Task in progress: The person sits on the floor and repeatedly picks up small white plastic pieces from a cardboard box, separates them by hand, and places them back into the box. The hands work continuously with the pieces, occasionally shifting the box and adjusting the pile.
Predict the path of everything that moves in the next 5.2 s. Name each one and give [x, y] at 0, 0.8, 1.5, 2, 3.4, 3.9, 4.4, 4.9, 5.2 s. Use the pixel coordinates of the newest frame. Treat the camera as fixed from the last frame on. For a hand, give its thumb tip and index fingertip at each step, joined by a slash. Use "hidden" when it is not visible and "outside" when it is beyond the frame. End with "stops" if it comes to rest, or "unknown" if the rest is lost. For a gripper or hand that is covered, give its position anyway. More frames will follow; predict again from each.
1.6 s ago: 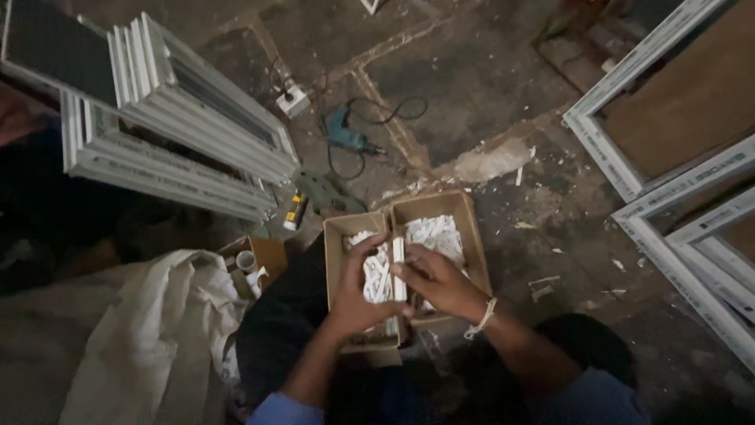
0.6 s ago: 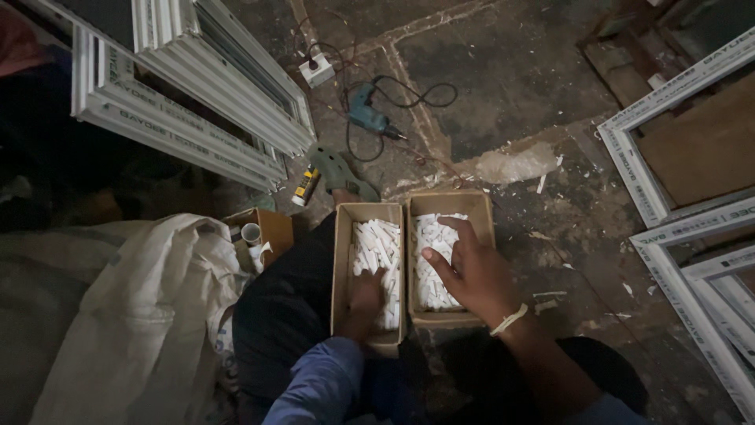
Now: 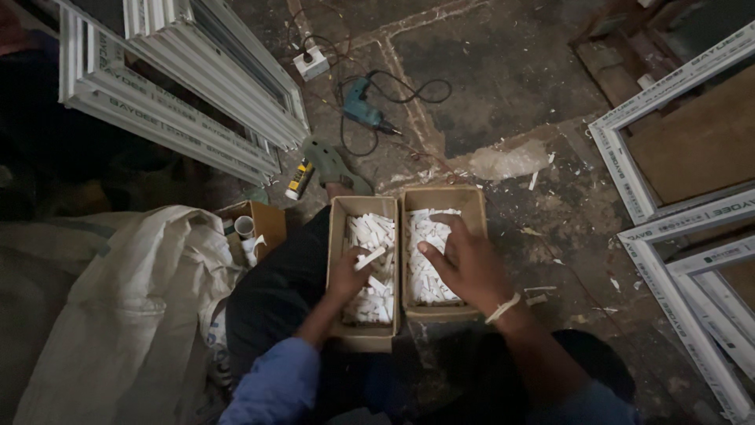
bunch of white plastic strips: [370, 259] [369, 255] [366, 245] [375, 256] [339, 255] [374, 269] [366, 264] [355, 258] [362, 258]
left hand: [374, 264]/[371, 252] [367, 247]/[371, 234] [349, 237]/[367, 234] [361, 249]/[368, 235] [331, 240]/[340, 240] [366, 252]/[378, 254] [376, 267]/[383, 256] [369, 263]/[371, 234] [375, 272]/[372, 220]
right hand: [422, 248]/[434, 223] [388, 277]/[390, 274] [391, 266]/[396, 258] [388, 276]/[388, 253] [431, 261]/[433, 258] [408, 283]/[413, 276] [420, 268]/[431, 246] [440, 247]/[448, 231] [398, 277]/[403, 274]

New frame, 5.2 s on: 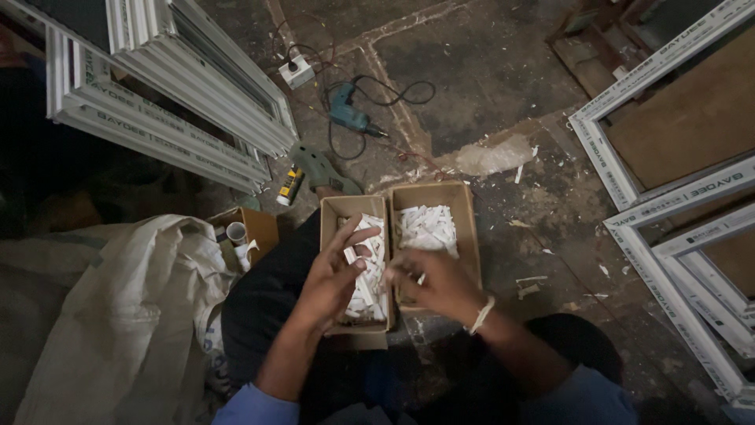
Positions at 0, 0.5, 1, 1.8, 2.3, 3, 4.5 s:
bunch of white plastic strips: [352, 256] [381, 285] [389, 278] [374, 278] [379, 282] [357, 276] hidden
left hand: [365, 269]/[360, 219] [384, 294]/[384, 225] [404, 330]/[331, 225] [383, 318]/[345, 226] [385, 323]/[345, 223] [362, 316]/[332, 224] [257, 338]/[189, 326]
right hand: [387, 272]/[392, 269] [394, 290]/[392, 273] [401, 269]/[403, 261] [388, 306]/[388, 295] [393, 311]/[388, 300] [453, 235]/[463, 244] [479, 193]/[485, 198]

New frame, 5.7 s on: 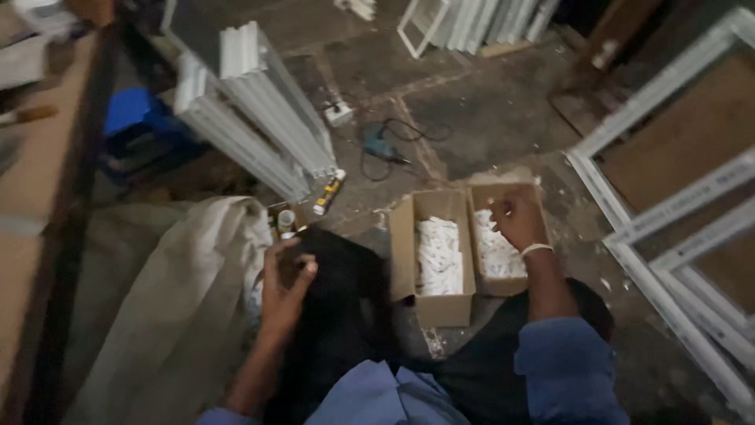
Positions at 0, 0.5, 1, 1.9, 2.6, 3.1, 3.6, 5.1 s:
cardboard box with open flap: [438, 256] [435, 254] [435, 252] [415, 255] [406, 258] stops
open cardboard box of white pieces: [505, 236] [505, 236] [520, 242] [493, 259] [490, 278] stops
left hand: [316, 264]/[297, 239] [464, 304]/[452, 289] [438, 301]/[436, 302] [443, 310]/[441, 310] [436, 291]/[428, 270] unknown
right hand: [487, 202]/[494, 210] [516, 241]/[518, 239] [492, 293]/[493, 287] [457, 311]/[461, 309] [432, 277]/[430, 265] unknown

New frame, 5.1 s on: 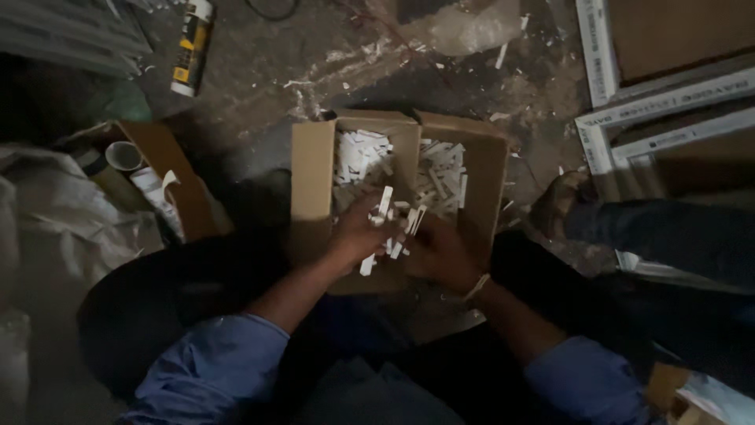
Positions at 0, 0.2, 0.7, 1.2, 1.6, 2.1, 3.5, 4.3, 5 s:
handful of white plastic pieces: [385, 227] [369, 216] [376, 223] [360, 204] [369, 209] [381, 211] [378, 217] [389, 227] [381, 212]
short white plastic piece: [416, 220] [403, 207] [404, 211] [404, 218] [462, 182] [480, 210] [460, 206] hidden hidden
left hand: [399, 227]/[395, 206] [380, 207]/[379, 196] [386, 215]/[384, 208] [368, 201]/[365, 190] [376, 208]/[373, 190] [387, 209]/[383, 189] [380, 200]/[377, 194] [404, 220]/[404, 213] [396, 208]/[398, 192]
right hand: [400, 239]/[394, 222] [387, 226]/[385, 203] [388, 228]/[392, 205] [391, 230]/[397, 212] [453, 194]/[446, 173] [483, 222]/[485, 205] [453, 230]/[467, 224] [413, 244]/[416, 234] [430, 231]/[429, 224]

